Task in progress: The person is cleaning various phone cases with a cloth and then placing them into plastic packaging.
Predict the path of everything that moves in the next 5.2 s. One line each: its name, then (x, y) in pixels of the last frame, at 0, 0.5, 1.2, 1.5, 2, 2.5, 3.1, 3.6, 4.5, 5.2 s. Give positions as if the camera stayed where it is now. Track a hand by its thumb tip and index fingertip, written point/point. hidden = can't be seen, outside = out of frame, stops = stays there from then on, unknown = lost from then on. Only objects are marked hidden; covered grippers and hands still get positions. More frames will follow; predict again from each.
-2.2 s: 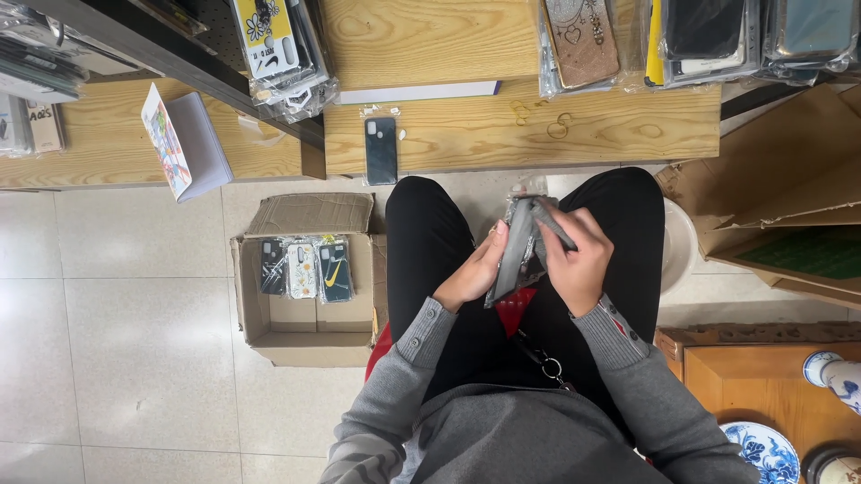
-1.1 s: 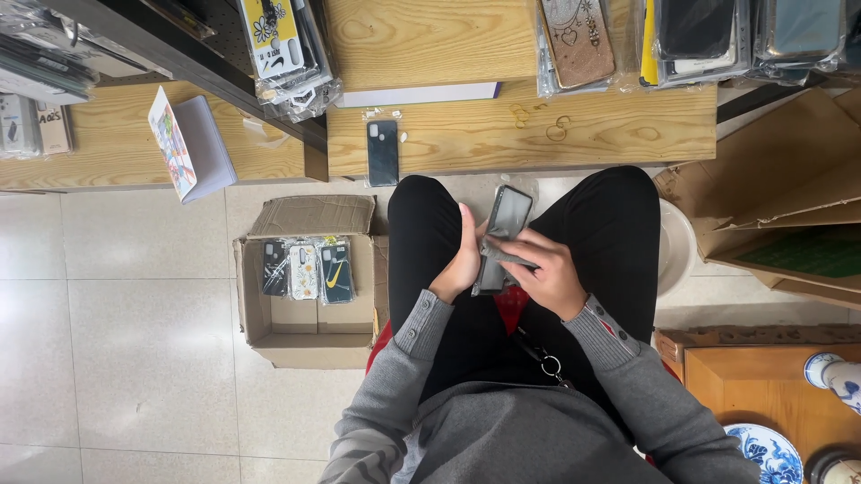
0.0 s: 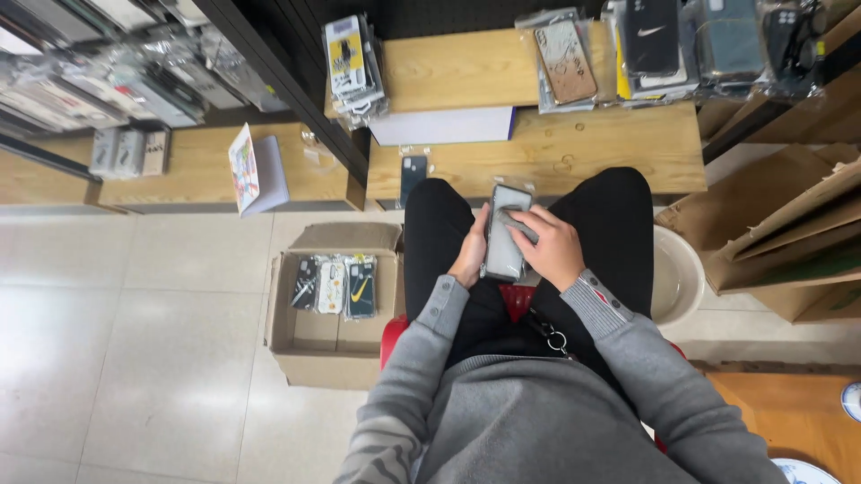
gray cleaning cloth: (515, 223) (507, 229) (538, 202) (517, 218) (515, 247) (540, 207) (513, 229) (509, 232) (521, 234) (524, 222)
black phone case in plastic sleeve: (507, 233) (502, 229) (519, 234) (506, 226) (485, 218) (516, 233) (511, 230) (509, 228) (492, 214) (517, 233)
left hand: (501, 201)/(510, 202) (492, 206)/(503, 204) (511, 209)/(519, 204) (494, 204)/(502, 198) (458, 198)/(479, 196) (506, 209)/(517, 206) (476, 207)/(517, 219) (473, 206)/(515, 215) (491, 205)/(498, 201) (495, 203)/(523, 210)
right hand: (511, 228)/(510, 216) (509, 243)/(498, 234) (542, 221)/(526, 199) (527, 233)/(509, 220) (517, 256)/(504, 248) (544, 221)/(534, 199) (520, 238)/(504, 224) (513, 240)/(498, 231) (516, 236)/(505, 225) (526, 232)/(513, 215)

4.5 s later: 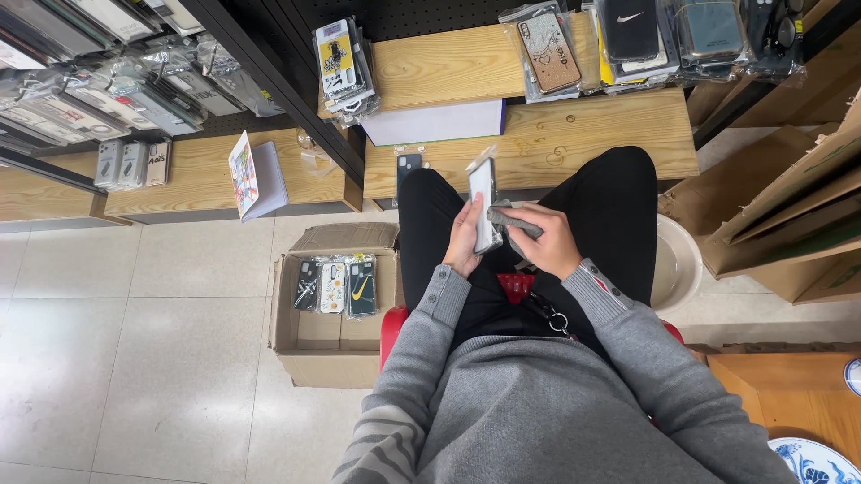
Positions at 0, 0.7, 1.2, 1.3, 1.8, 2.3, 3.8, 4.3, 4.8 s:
gray cleaning cloth: (511, 219) (515, 207) (527, 193) (531, 190) (489, 237) (539, 186) (524, 198) (510, 193) (510, 190)
black phone case in plastic sleeve: (484, 204) (509, 221) (513, 222) (515, 222) (470, 202) (506, 214) (381, 166) (404, 172) (406, 169)
left hand: (483, 195)/(490, 191) (485, 192)/(515, 199) (507, 207)/(520, 207) (505, 211)/(517, 211) (453, 189)/(477, 180) (489, 197)/(510, 202) (371, 170)/(370, 167) (395, 173)/(391, 170) (397, 175)/(386, 170)
right hand: (507, 221)/(495, 211) (516, 218)/(503, 202) (534, 203)/(520, 185) (534, 199)/(523, 180) (494, 242)/(481, 236) (543, 194)/(532, 177) (530, 191)/(529, 183) (511, 193)/(509, 188) (511, 191)/(507, 185)

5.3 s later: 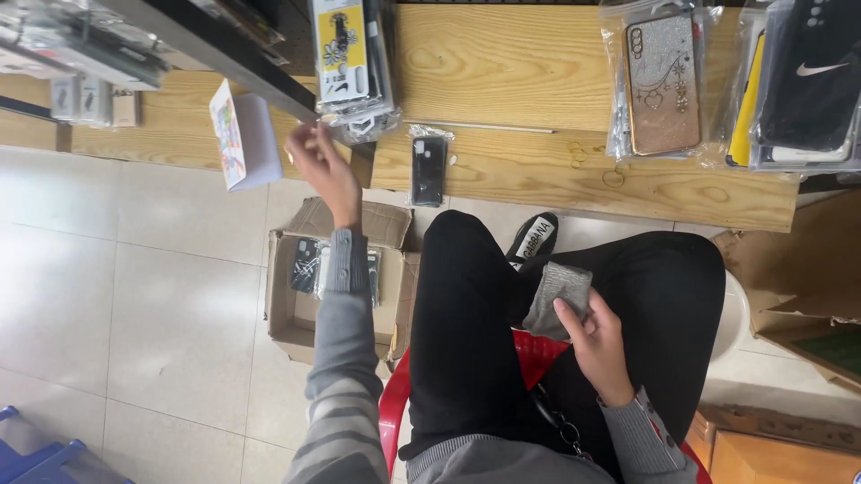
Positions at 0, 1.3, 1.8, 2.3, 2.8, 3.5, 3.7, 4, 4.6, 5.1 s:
gray cleaning cloth: (558, 298) (582, 344) (581, 349) (609, 311) (609, 308) (554, 215) (529, 253) (560, 216) (518, 265) (593, 213)
yellow and white phone case in plastic sleeve: (342, 44) (331, 39) (339, 80) (544, 253) (558, 248) (538, 233) (512, 214) (543, 232) (508, 210) (574, 260)
left hand: (316, 128)/(312, 124) (371, 80)/(319, 80) (312, 65)/(296, 56) (573, 187)/(557, 203) (561, 208)/(599, 204) (513, 186)/(543, 184) (473, 185)/(521, 175) (517, 195)/(551, 192) (470, 183)/(522, 174) (571, 209)/(588, 207)
right hand: (557, 305)/(565, 276) (578, 354)/(579, 332) (579, 351)/(578, 330) (620, 286)/(622, 258) (584, 263)/(575, 252) (550, 235)/(551, 221) (535, 269)/(530, 260) (567, 236)/(559, 223) (527, 276)/(511, 269) (589, 224)/(587, 204)

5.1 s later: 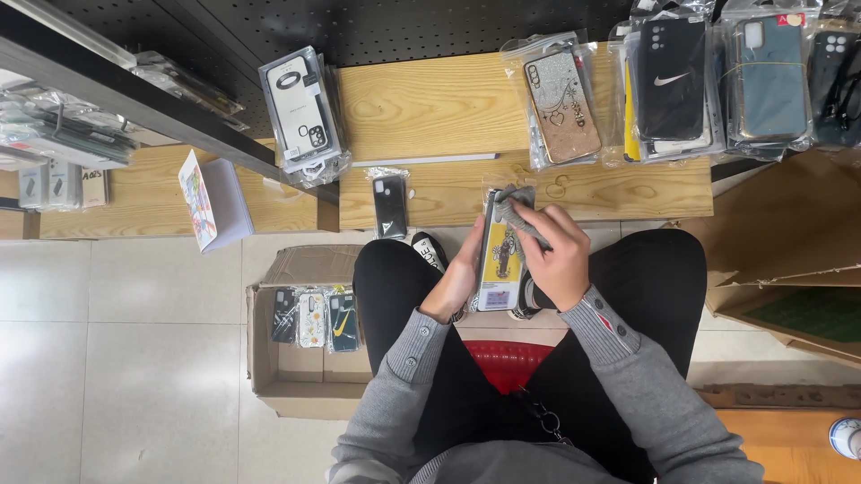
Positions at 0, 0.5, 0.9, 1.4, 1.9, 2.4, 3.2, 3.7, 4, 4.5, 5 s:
gray cleaning cloth: (518, 212) (471, 251) (514, 212) (486, 240) (481, 246) (502, 219) (502, 228) (478, 247) (479, 240) (529, 205) (492, 232)
yellow and white phone case in plastic sleeve: (503, 251) (466, 228) (493, 258) (477, 237) (476, 234) (479, 234) (487, 247) (479, 234) (465, 228) (495, 247) (448, 222)
left hand: (489, 208)/(513, 208) (430, 196)/(467, 191) (482, 214)/(512, 225) (447, 206)/(481, 205) (450, 201)/(478, 198) (459, 206)/(484, 194) (448, 200)/(504, 203) (432, 207)/(500, 203) (429, 196)/(460, 188) (509, 225)/(517, 204) (440, 188)/(437, 190)
right hand: (518, 222)/(511, 205) (481, 264)/(469, 252) (510, 222)/(509, 216) (495, 245)/(483, 236) (491, 256)/(479, 247) (508, 233)/(500, 220) (504, 238)/(498, 225) (482, 257)/(473, 252) (486, 253)/(477, 245) (523, 209)/(524, 201) (488, 242)/(483, 235)

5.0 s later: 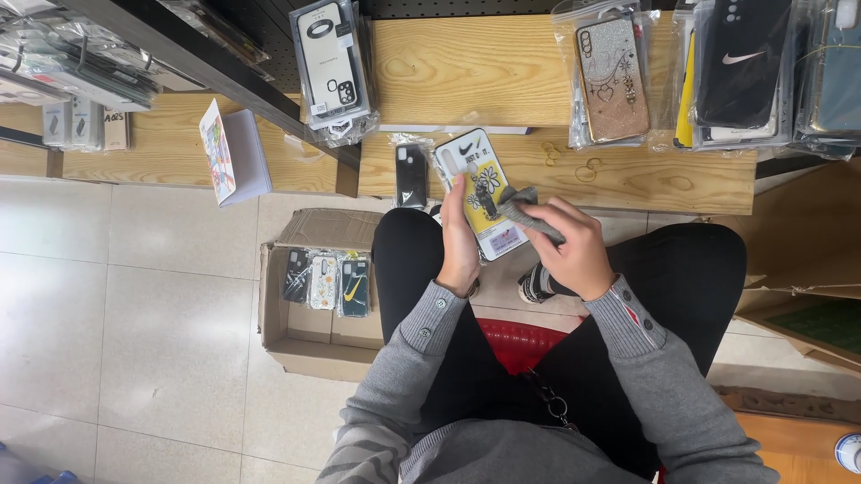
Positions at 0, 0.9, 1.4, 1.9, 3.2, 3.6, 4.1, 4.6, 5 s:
gray cleaning cloth: (525, 210) (579, 207) (525, 218) (554, 199) (542, 205) (570, 189) (556, 199) (515, 223) (499, 254)
yellow and white phone case in plastic sleeve: (482, 195) (530, 221) (520, 227) (530, 240) (504, 212) (524, 229) (529, 238) (513, 218) (484, 201)
left hand: (480, 157)/(471, 161) (527, 192)/(523, 172) (483, 187)/(509, 187) (530, 192)/(558, 196) (481, 168)/(513, 167) (509, 189)/(534, 189) (516, 191)/(527, 186) (490, 182)/(549, 189) (445, 177)/(500, 167)
right hand: (519, 220)/(515, 213) (571, 195)/(569, 197) (518, 226)/(518, 217) (548, 206)/(546, 194) (534, 215)/(536, 206) (562, 195)/(563, 189) (549, 207)/(545, 196) (519, 232)/(511, 227) (507, 258)/(499, 254)

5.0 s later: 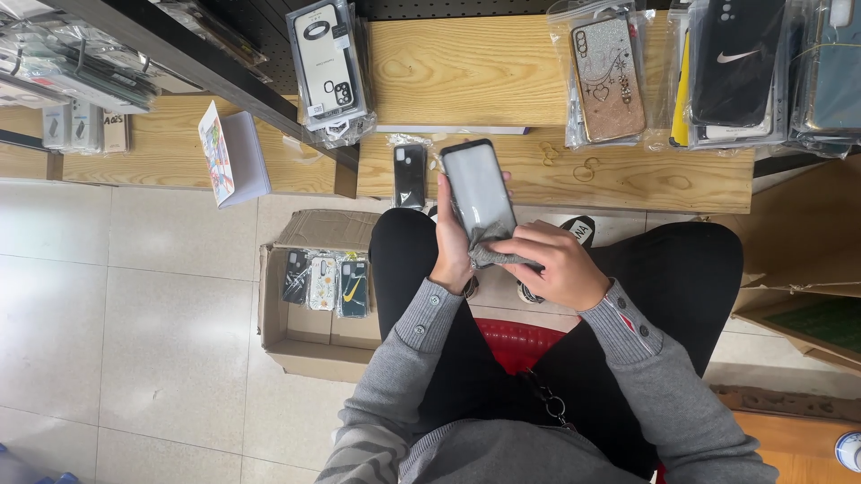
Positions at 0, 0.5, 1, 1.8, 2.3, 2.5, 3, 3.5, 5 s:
gray cleaning cloth: (495, 253) (519, 221) (564, 192) (490, 256) (525, 226) (532, 217) (536, 216) (578, 200) (572, 202)
yellow and white phone case in plastic sleeve: (480, 200) (484, 200) (516, 226) (488, 207) (495, 210) (499, 212) (511, 225) (526, 235) (515, 226)
left hand: (442, 176)/(496, 167) (447, 172)/(508, 162) (489, 178)/(528, 184) (456, 179)/(501, 172) (484, 179)/(496, 162) (492, 184)/(500, 168) (512, 196)/(520, 190) (540, 209)/(554, 206) (498, 184)/(519, 185)
right hand: (503, 257)/(495, 253) (521, 231)/(514, 220) (567, 188)/(560, 184) (492, 256)/(483, 251) (506, 227)/(515, 210) (525, 213)/(530, 207) (526, 212)/(526, 207) (571, 180)/(574, 183) (561, 188)/(569, 190)

